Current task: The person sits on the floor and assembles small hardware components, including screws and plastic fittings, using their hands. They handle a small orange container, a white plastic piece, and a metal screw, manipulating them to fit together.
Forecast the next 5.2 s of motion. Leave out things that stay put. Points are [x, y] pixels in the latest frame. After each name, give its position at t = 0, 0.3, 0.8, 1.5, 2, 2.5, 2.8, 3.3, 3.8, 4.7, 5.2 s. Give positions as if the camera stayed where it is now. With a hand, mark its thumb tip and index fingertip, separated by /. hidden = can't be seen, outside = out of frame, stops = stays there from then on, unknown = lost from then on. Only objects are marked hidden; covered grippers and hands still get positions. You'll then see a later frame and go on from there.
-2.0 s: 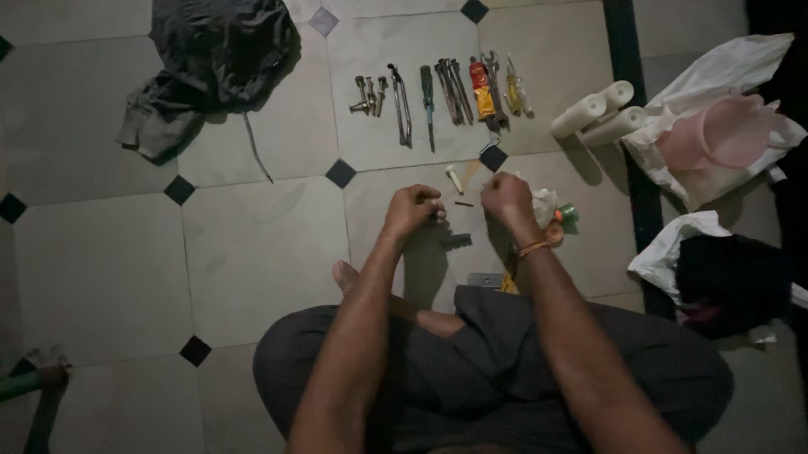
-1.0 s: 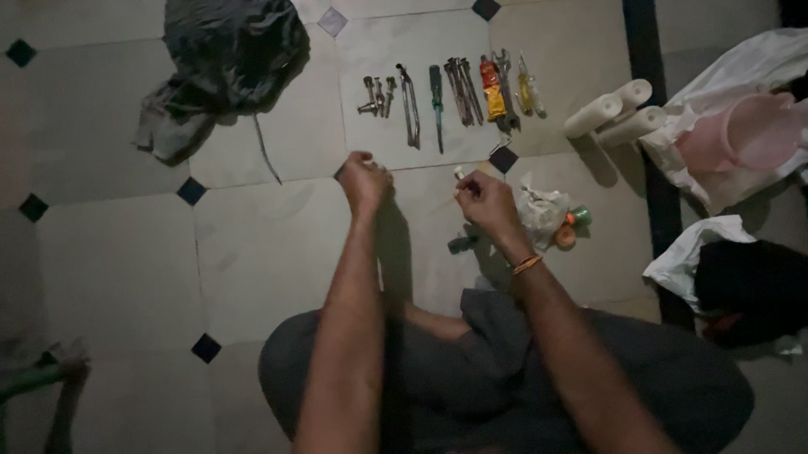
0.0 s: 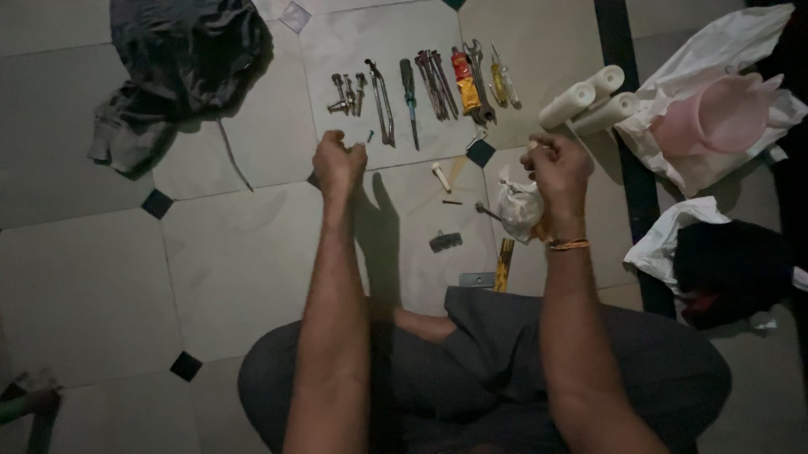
short white plastic cylinder: [533, 145] hidden hidden hidden hidden [534, 198] stops
small knotted white plastic bag: [516, 206] [516, 206] [544, 177] [534, 171] stops
round orange container: [540, 231] [540, 231] [540, 231] [540, 231] [540, 231] [540, 231] [540, 231] [542, 224] [466, 237] [296, 169] [267, 169]
green and orange fitting: [558, 207] [558, 207] [558, 207] [558, 207] [558, 207] [558, 207] [558, 207] [545, 202] [481, 211] [484, 200] [484, 198]
left hand: [358, 145]/[340, 135] [368, 136]/[348, 125] [372, 178]/[355, 153] [416, 218]/[399, 197] [427, 231]/[411, 205] [427, 231]/[412, 205] [424, 231]/[409, 206] [426, 233]/[412, 209] [434, 188]/[463, 202] [250, 184]/[283, 169] [360, 164]/[366, 162]
right hand: [535, 149]/[534, 140] [534, 160]/[541, 154] [543, 168]/[550, 169] [597, 173]/[606, 174] [540, 199]/[561, 192] [559, 184]/[577, 189] [536, 220]/[572, 190] [532, 221]/[543, 180] [471, 230]/[473, 191] [473, 215]/[478, 184] [471, 214]/[474, 179]

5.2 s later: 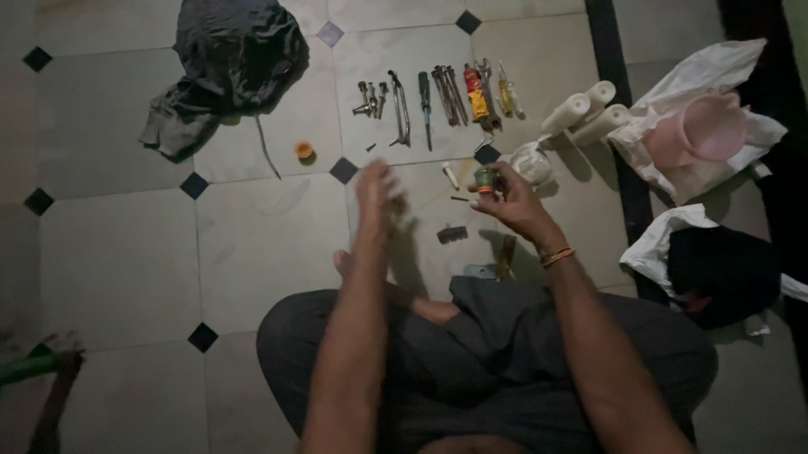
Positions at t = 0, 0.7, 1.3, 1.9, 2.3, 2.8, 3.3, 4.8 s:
green and orange fitting: [486, 182] [464, 184] [470, 180] [470, 177] [476, 179] [474, 175] [403, 175] [397, 180]
left hand: [378, 163]/[383, 164] [470, 189]/[469, 175] [477, 197]/[465, 148] [477, 193]/[463, 145] [479, 192]/[471, 147] [431, 189]/[408, 148] [345, 172]/[320, 142] [506, 361]/[498, 343]
right hand: [474, 201]/[478, 173] [466, 210]/[476, 150] [478, 197]/[479, 178] [476, 193]/[482, 171] [479, 192]/[486, 170] [471, 186]/[478, 167] [403, 183]/[409, 169] [492, 209]/[498, 203]

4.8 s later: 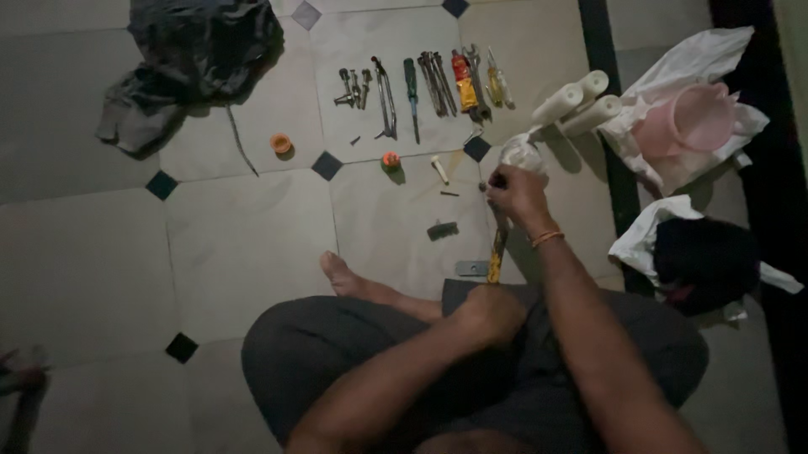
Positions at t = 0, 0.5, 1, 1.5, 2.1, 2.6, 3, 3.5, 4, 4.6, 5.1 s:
long metal bolt: [486, 189] [482, 183] [385, 119] [374, 84] stops
flat yellow blade case: [497, 255] [497, 255] [497, 255] [497, 255] [497, 255] [495, 256] [499, 242] [510, 223] [507, 189] [498, 193] [496, 190]
metal plate with holes: [471, 267] [471, 267] [471, 267] [471, 267] [471, 267] [471, 267] [471, 267] [449, 218] [421, 153] [306, 102] [314, 64]
left hand: [506, 343]/[497, 326] [539, 371]/[532, 358] [547, 376]/[539, 358] [546, 385]/[545, 365] [542, 366]/[527, 352] [534, 364]/[533, 355] [539, 297]/[533, 291] [475, 267]/[472, 257] [413, 164]/[414, 162] [319, 118]/[317, 118] [324, 79]/[325, 77]
right hand: [489, 190]/[495, 183] [485, 188]/[488, 180] [387, 122]/[390, 104] [398, 80]/[405, 63] [571, 167]/[574, 162] [500, 237]/[518, 221] [498, 235]/[510, 211] [512, 209]/[518, 199] [512, 176]/[517, 179] [499, 185]/[503, 174] [498, 183]/[504, 178]

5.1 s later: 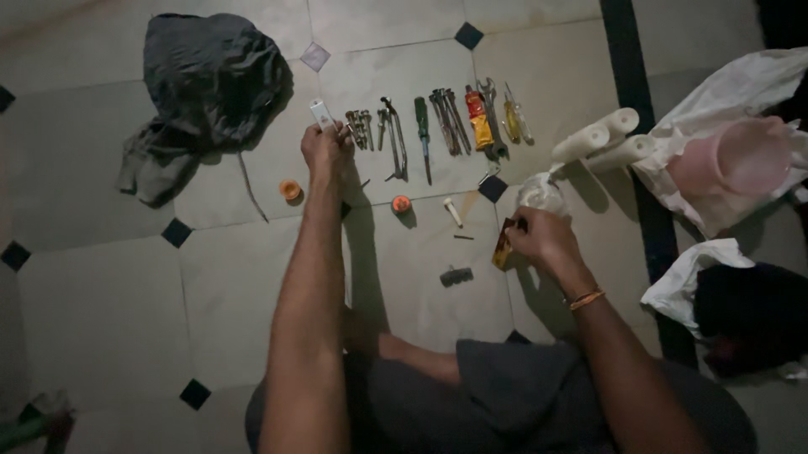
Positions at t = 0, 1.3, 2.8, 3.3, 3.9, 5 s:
flat yellow blade case: [504, 245] [478, 234] [315, 139] stops
metal plate with holes: [322, 116] [334, 136] stops
flat dark grey piece: [456, 276] [456, 276] [456, 276] [456, 276] [454, 245] [444, 245]
left hand: [334, 125]/[335, 123] [361, 151]/[356, 145] [322, 148]/[313, 147] [310, 143]/[307, 142] [434, 251]/[427, 230] [438, 245]/[437, 229]
right hand: [509, 232]/[516, 225] [493, 224]/[491, 222] [527, 203]/[527, 197] [477, 257]/[475, 239] [467, 259]/[470, 258] [507, 211]/[503, 215]

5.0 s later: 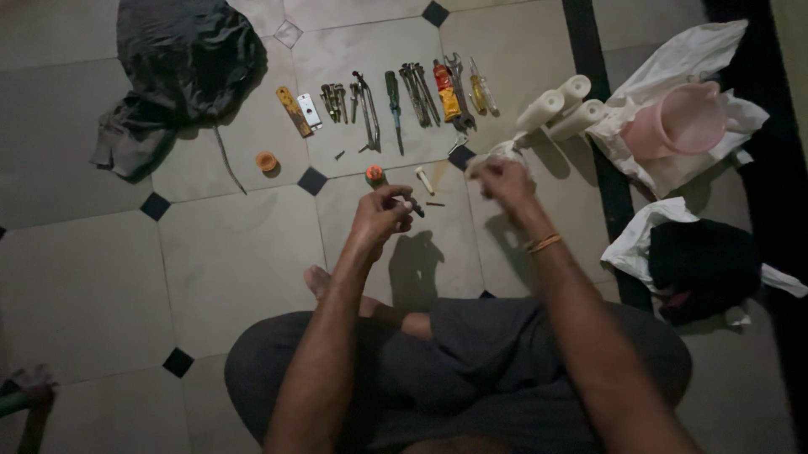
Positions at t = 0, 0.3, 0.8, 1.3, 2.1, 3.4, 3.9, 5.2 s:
short white plastic cylinder: [507, 194] [507, 194] [507, 194] [506, 193] [344, 209] [265, 155] stops
small knotted white plastic bag: [506, 154] [502, 165] [480, 160] stops
flat dark grey piece: [415, 206] [415, 204] [414, 206] [412, 207] [368, 176] [330, 164] [409, 181] [431, 198]
left hand: [410, 205]/[409, 192] [411, 204]/[410, 191] [409, 205]/[410, 190] [410, 206]/[411, 195] [391, 179]/[391, 158] [354, 166]/[351, 143] [407, 175]/[416, 170] [429, 193]/[437, 190]
right hand: [475, 172]/[472, 177] [518, 155]/[534, 150] [522, 161]/[526, 154] [507, 205]/[517, 183] [343, 210]/[343, 198] [330, 242]/[331, 224] [472, 217]/[471, 187] [467, 205]/[461, 180]

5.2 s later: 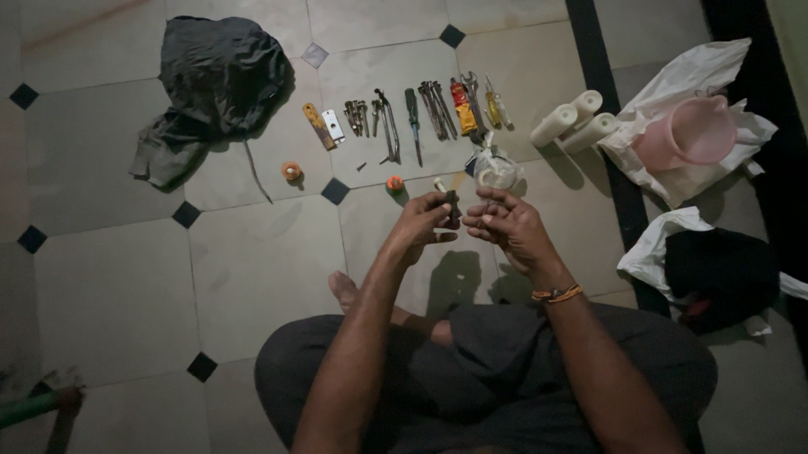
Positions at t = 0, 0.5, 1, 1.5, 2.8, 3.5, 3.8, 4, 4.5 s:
flat dark grey piece: [451, 209] [450, 210] [448, 209] [423, 189] [324, 129] [302, 138] [290, 143] stops
white plastic wall plug: [439, 185] [439, 185] [439, 185] [439, 185] [439, 185] [439, 185] [409, 172] [378, 130] [380, 113]
left hand: [449, 205]/[456, 203] [448, 205]/[453, 202] [446, 205]/[453, 201] [422, 190]/[426, 181] [348, 143]/[336, 134] [276, 178]/[275, 162] [275, 172]/[275, 159] [262, 173]/[263, 156] [273, 167]/[273, 151]
right hand: [486, 215]/[480, 192] [487, 213]/[482, 194] [484, 215]/[482, 198] [476, 227]/[474, 197] [462, 227]/[463, 220] [445, 218]/[443, 212] [388, 165]/[389, 163] [358, 136]/[362, 131] [364, 115]/[375, 100]

